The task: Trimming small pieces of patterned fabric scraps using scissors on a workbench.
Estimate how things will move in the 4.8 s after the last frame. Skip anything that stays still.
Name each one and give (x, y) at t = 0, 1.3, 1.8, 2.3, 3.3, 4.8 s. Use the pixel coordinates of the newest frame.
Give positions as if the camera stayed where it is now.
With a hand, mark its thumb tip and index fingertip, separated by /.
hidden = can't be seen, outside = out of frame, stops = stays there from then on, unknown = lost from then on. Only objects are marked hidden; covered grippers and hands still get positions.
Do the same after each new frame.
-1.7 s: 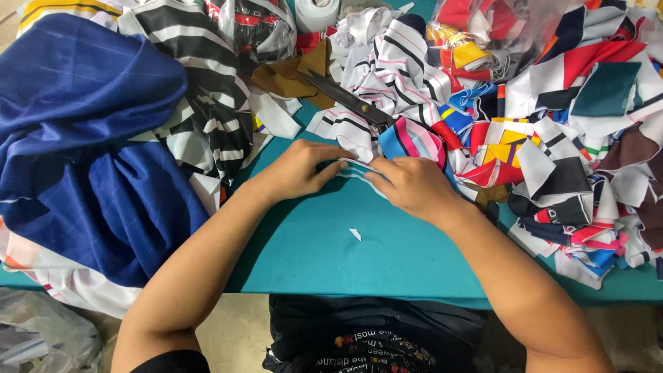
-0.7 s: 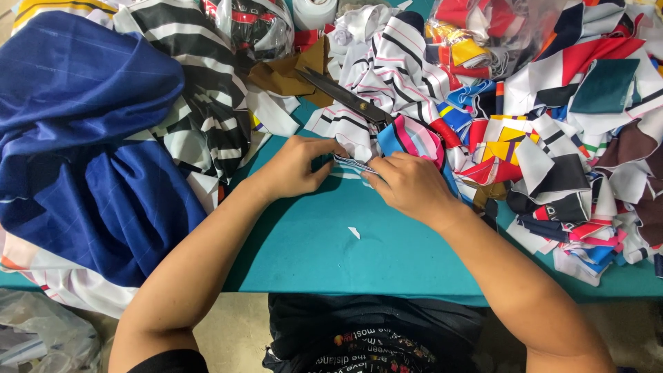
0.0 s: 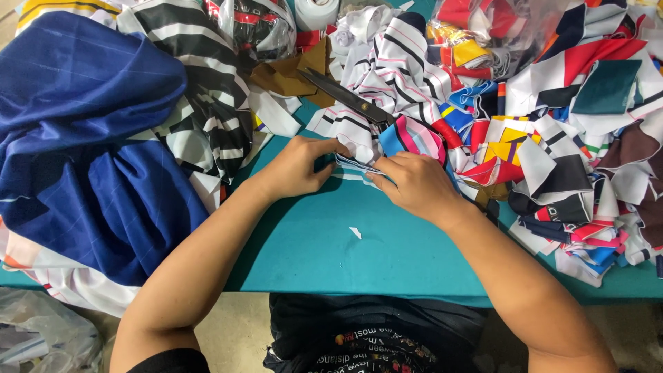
teal fabric piece with white stripes: (356, 171) (358, 169) (363, 170) (382, 167) (369, 186) (370, 190)
left hand: (337, 165)/(349, 153) (338, 159)/(351, 152) (341, 164)/(345, 156) (358, 187)/(369, 184) (359, 179)/(364, 183) (358, 192)/(369, 180)
right hand: (371, 174)/(376, 171) (371, 176)/(379, 174) (386, 171)/(388, 168) (397, 145)/(403, 161) (372, 173)/(372, 169) (369, 197)/(381, 195)

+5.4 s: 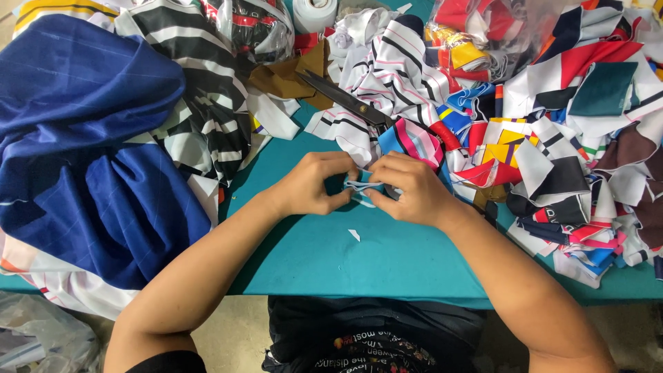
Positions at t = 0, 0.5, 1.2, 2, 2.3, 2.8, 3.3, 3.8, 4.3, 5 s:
teal fabric piece with white stripes: (365, 191) (365, 186) (367, 183) (368, 182) (369, 183) (370, 184) (369, 178) (368, 178) (369, 177) (370, 187)
left hand: (354, 187)/(359, 179) (350, 182)/(355, 174) (355, 181)/(364, 172) (354, 177)/(357, 163) (353, 177)/(357, 169) (355, 180)/(361, 174) (352, 173)/(357, 165) (358, 176)/(364, 165) (357, 175)/(355, 160) (357, 180)/(360, 169)
right hand: (364, 188)/(374, 189) (364, 185)/(367, 183) (366, 179)/(364, 166) (371, 166)/(367, 173) (372, 169)/(367, 174) (374, 167)/(367, 172) (364, 191)/(364, 159) (369, 180)/(366, 158) (370, 174)/(368, 167) (371, 166)/(365, 171)

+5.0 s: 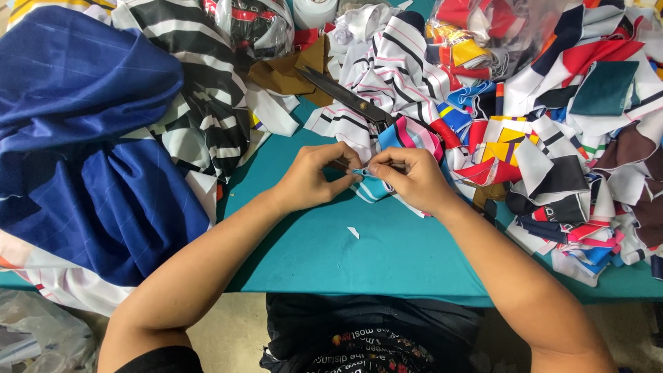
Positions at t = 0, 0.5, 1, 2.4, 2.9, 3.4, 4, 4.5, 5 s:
teal fabric piece with white stripes: (371, 184) (372, 185) (366, 174) (370, 175) (373, 179) (362, 174) (361, 170) (362, 169) (365, 163)
left hand: (357, 177)/(360, 167) (360, 174)/(365, 164) (361, 171)/(367, 150) (364, 179)/(346, 190) (369, 179)/(363, 168) (357, 165)/(355, 160) (348, 166)/(359, 158) (364, 174)/(361, 162) (361, 166)/(363, 161)
right hand: (372, 163)/(366, 168) (370, 161)/(365, 164) (372, 175)/(372, 148) (371, 167)/(368, 160) (365, 174)/(363, 168) (367, 175)/(360, 162) (378, 167)/(370, 163) (369, 172)/(369, 161) (368, 169)/(367, 156)

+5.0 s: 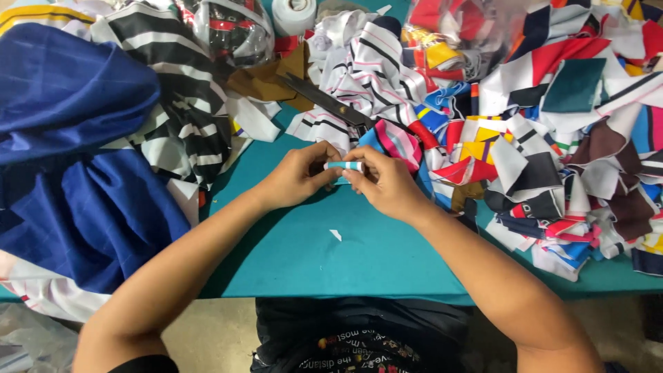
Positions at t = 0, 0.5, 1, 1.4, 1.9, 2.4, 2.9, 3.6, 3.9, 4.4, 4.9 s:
teal fabric piece with white stripes: (344, 168) (386, 134) (388, 127) (386, 129) (615, 43) hidden hidden hidden hidden hidden hidden
blue fabric strip with pink edge: (397, 143) (397, 143) (397, 143) (397, 143) (397, 143) (397, 143) (397, 143) (380, 150) (380, 152) (382, 151) (394, 143)
left hand: (340, 171)/(342, 166) (381, 139)/(380, 129) (379, 134)/(385, 126) (373, 132)/(381, 126) (379, 146)/(384, 146) (379, 147)/(386, 146) (376, 143)/(380, 144) (372, 139)/(373, 132) (372, 139)/(374, 134) (376, 145)/(377, 137) (380, 143)/(379, 140)
right hand: (348, 174)/(347, 161) (393, 136)/(388, 129) (399, 126)/(402, 118) (400, 126)/(400, 121) (631, 89)/(606, 91) (622, 15)/(587, 43) (398, 111)/(397, 100) (411, 126)/(400, 99) (413, 145)/(396, 147) (413, 128)/(397, 94) (382, 126)/(391, 131)

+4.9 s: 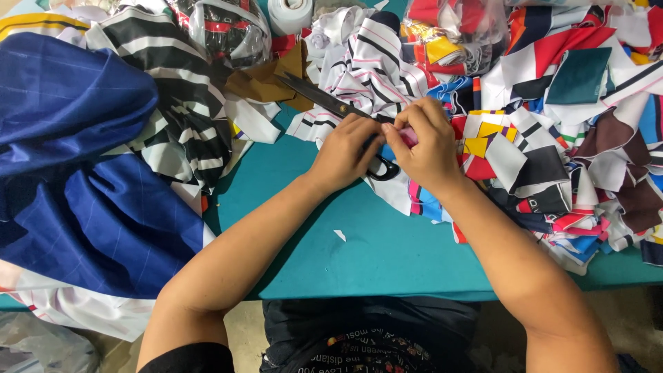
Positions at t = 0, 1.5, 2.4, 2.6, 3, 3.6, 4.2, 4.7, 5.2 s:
blue fabric strip with pink edge: (402, 141) (394, 144) (340, 147) (353, 157) (365, 168) (297, 142) (337, 186) (322, 157) (316, 146)
left hand: (384, 139)/(384, 137) (396, 170)/(375, 142) (308, 145)/(312, 128) (337, 160)/(340, 153) (353, 172)/(361, 163) (298, 126)/(307, 144) (340, 175)/(351, 157) (320, 142)/(327, 125) (317, 126)/(327, 131)
right hand: (387, 122)/(396, 127) (406, 119)/(392, 115) (401, 165)/(397, 143) (425, 173)/(401, 151) (411, 176)/(399, 163) (367, 175)/(365, 152) (369, 136)/(364, 131) (347, 165)/(348, 139) (379, 139)/(375, 148)

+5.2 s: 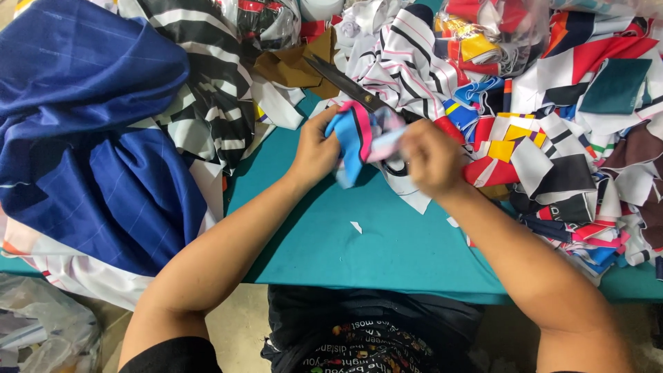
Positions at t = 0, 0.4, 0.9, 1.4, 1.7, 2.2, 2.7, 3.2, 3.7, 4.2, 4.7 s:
blue fabric strip with pink edge: (355, 138) (364, 133) (380, 130) (374, 145) (374, 157) (406, 146) (384, 112) (405, 175) (412, 186) (420, 185) (387, 171)
left hand: (346, 118)/(355, 124) (352, 118)/(358, 135) (366, 138)/(359, 136) (351, 115)/(355, 125) (382, 152)/(383, 158) (385, 163)/(394, 143) (309, 104)/(316, 83) (396, 204)/(401, 161) (424, 172)/(405, 185) (436, 176)/(422, 172) (380, 128)/(378, 147)
right hand: (409, 136)/(403, 145) (400, 134)/(410, 107) (424, 119)/(408, 110) (398, 135)/(399, 123) (373, 166)/(377, 159) (434, 117)/(427, 108) (477, 106)/(483, 107) (420, 128)/(424, 126) (424, 122)/(426, 133) (419, 124)/(424, 123) (394, 136)/(398, 135)

